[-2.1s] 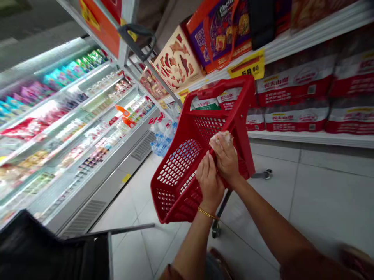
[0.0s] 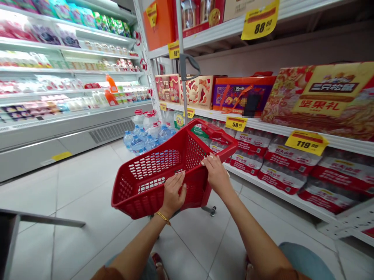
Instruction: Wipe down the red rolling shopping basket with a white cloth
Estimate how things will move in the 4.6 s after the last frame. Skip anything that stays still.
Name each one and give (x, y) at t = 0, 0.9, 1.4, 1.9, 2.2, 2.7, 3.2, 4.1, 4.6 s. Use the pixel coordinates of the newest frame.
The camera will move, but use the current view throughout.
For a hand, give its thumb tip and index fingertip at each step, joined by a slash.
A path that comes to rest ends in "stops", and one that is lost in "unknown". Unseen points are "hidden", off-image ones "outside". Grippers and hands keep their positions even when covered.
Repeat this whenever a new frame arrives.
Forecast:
red rolling shopping basket: (171, 171) (170, 176) (173, 174) (173, 173) (173, 171) (177, 169) (180, 167) (182, 165) (184, 164)
white cloth: (207, 159) (215, 160) (217, 165) (214, 172) (212, 175) (217, 166) (214, 166) (209, 180) (210, 170)
left hand: (184, 185)/(186, 173) (206, 179)/(207, 164) (205, 177)/(208, 163) (204, 175)/(207, 162) (202, 175)/(205, 163) (202, 177)/(205, 164) (201, 175)/(206, 164) (201, 173)/(205, 161) (202, 172)/(205, 161)
right hand: (208, 167)/(201, 162) (211, 171)/(206, 161) (211, 175)/(214, 167) (209, 181)/(211, 173) (208, 185)/(208, 178) (211, 176)/(214, 169) (207, 175)/(210, 168) (206, 188)/(204, 180) (204, 180)/(204, 172)

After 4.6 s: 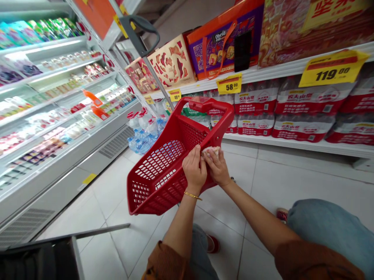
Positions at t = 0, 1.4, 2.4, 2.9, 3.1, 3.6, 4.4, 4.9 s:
red rolling shopping basket: (179, 157) (181, 155) (182, 155) (182, 155) (182, 155) (183, 154) (185, 152) (187, 152)
white cloth: (212, 152) (217, 137) (219, 161) (220, 164) (216, 155) (216, 153) (217, 163) (221, 165)
right hand: (209, 164)/(205, 157) (210, 147)/(213, 138) (214, 168)/(216, 161) (216, 171)/(217, 164) (211, 164)/(212, 158) (210, 161)/(212, 155) (212, 171)/(214, 164) (216, 172)/(220, 165)

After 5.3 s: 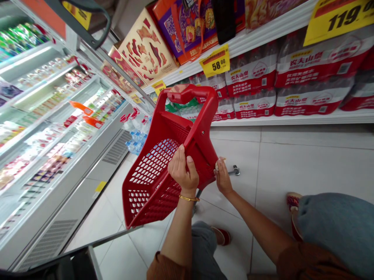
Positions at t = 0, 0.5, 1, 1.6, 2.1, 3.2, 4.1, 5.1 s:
red rolling shopping basket: (169, 157) (170, 157) (169, 157) (171, 156) (179, 150) (202, 143) (200, 139) (197, 140)
white cloth: (219, 163) (210, 147) (216, 157) (217, 162) (222, 165) (229, 144) (226, 163) (231, 160)
left hand: (188, 159)/(185, 146) (189, 158)/(185, 146) (189, 158)/(185, 145) (190, 158)/(185, 145) (195, 162)/(190, 148) (221, 144)/(212, 123) (217, 142)/(212, 122) (216, 143)/(212, 123)
right hand: (217, 170)/(218, 160) (203, 157)/(207, 147) (211, 165)/(216, 155) (216, 165)/(219, 154) (220, 168)/(225, 157) (211, 155)/(220, 143) (217, 170)/(219, 162) (224, 166)/(226, 162)

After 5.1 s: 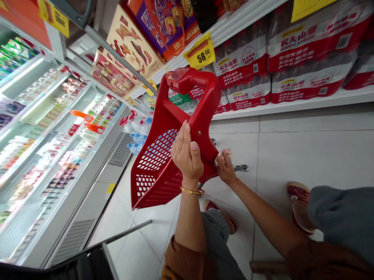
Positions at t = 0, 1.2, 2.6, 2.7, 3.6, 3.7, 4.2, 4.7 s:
red rolling shopping basket: (174, 142) (171, 144) (150, 166) (149, 166) (152, 177) (152, 176) (152, 173) (157, 164)
white cloth: (223, 156) (214, 144) (200, 96) (197, 92) (205, 131) (205, 136) (199, 143) (200, 141)
left hand: (193, 144)/(189, 123) (191, 141)/(190, 121) (193, 153)/(192, 131) (193, 153)/(192, 132) (198, 173)/(195, 150) (197, 176)/(194, 152) (196, 180)/(190, 152) (199, 175)/(195, 150)
right hand: (217, 162)/(216, 158) (207, 155)/(201, 150) (196, 117)/(189, 111) (194, 113)/(189, 110) (196, 139)/(201, 137) (195, 143)/(201, 140) (192, 149)/(198, 143) (198, 159)/(187, 151)

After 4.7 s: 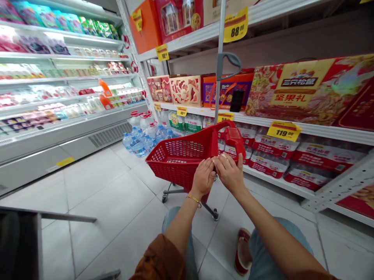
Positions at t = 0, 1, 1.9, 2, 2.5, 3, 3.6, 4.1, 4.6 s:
red rolling shopping basket: (193, 158) (193, 157) (191, 159) (190, 160) (189, 160) (188, 161) (186, 161) stops
white cloth: (222, 158) (243, 154) (227, 160) (229, 161) (242, 157) (221, 161) (232, 160) (240, 160) (237, 161)
right hand: (216, 165)/(213, 159) (236, 162)/(234, 156) (222, 169)/(217, 162) (224, 169)/(219, 161) (233, 164)/(231, 158) (215, 171)/(210, 163) (225, 167)/(222, 161) (239, 157)/(235, 153) (236, 159)/(232, 159)

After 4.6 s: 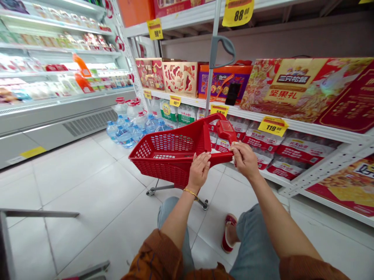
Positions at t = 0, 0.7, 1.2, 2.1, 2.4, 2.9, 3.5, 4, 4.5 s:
red rolling shopping basket: (182, 152) (183, 157) (183, 157) (182, 155) (183, 154) (190, 155) stops
white cloth: (235, 152) (231, 159) (229, 155) (235, 145) (233, 145) (234, 150) (230, 155) (235, 150) (238, 143)
left hand: (208, 163)/(211, 155) (204, 167)/(207, 158) (223, 168)/(227, 159) (226, 167)/(228, 158) (224, 168)/(228, 159) (223, 169)/(225, 162) (224, 172)/(229, 160) stops
right hand: (234, 150)/(229, 150) (230, 159)/(226, 156) (224, 165)/(220, 159) (237, 148)/(230, 149) (235, 149)/(230, 152) (236, 152)/(230, 156) (228, 165)/(224, 158) (237, 158)/(229, 157) (238, 150)/(232, 146)

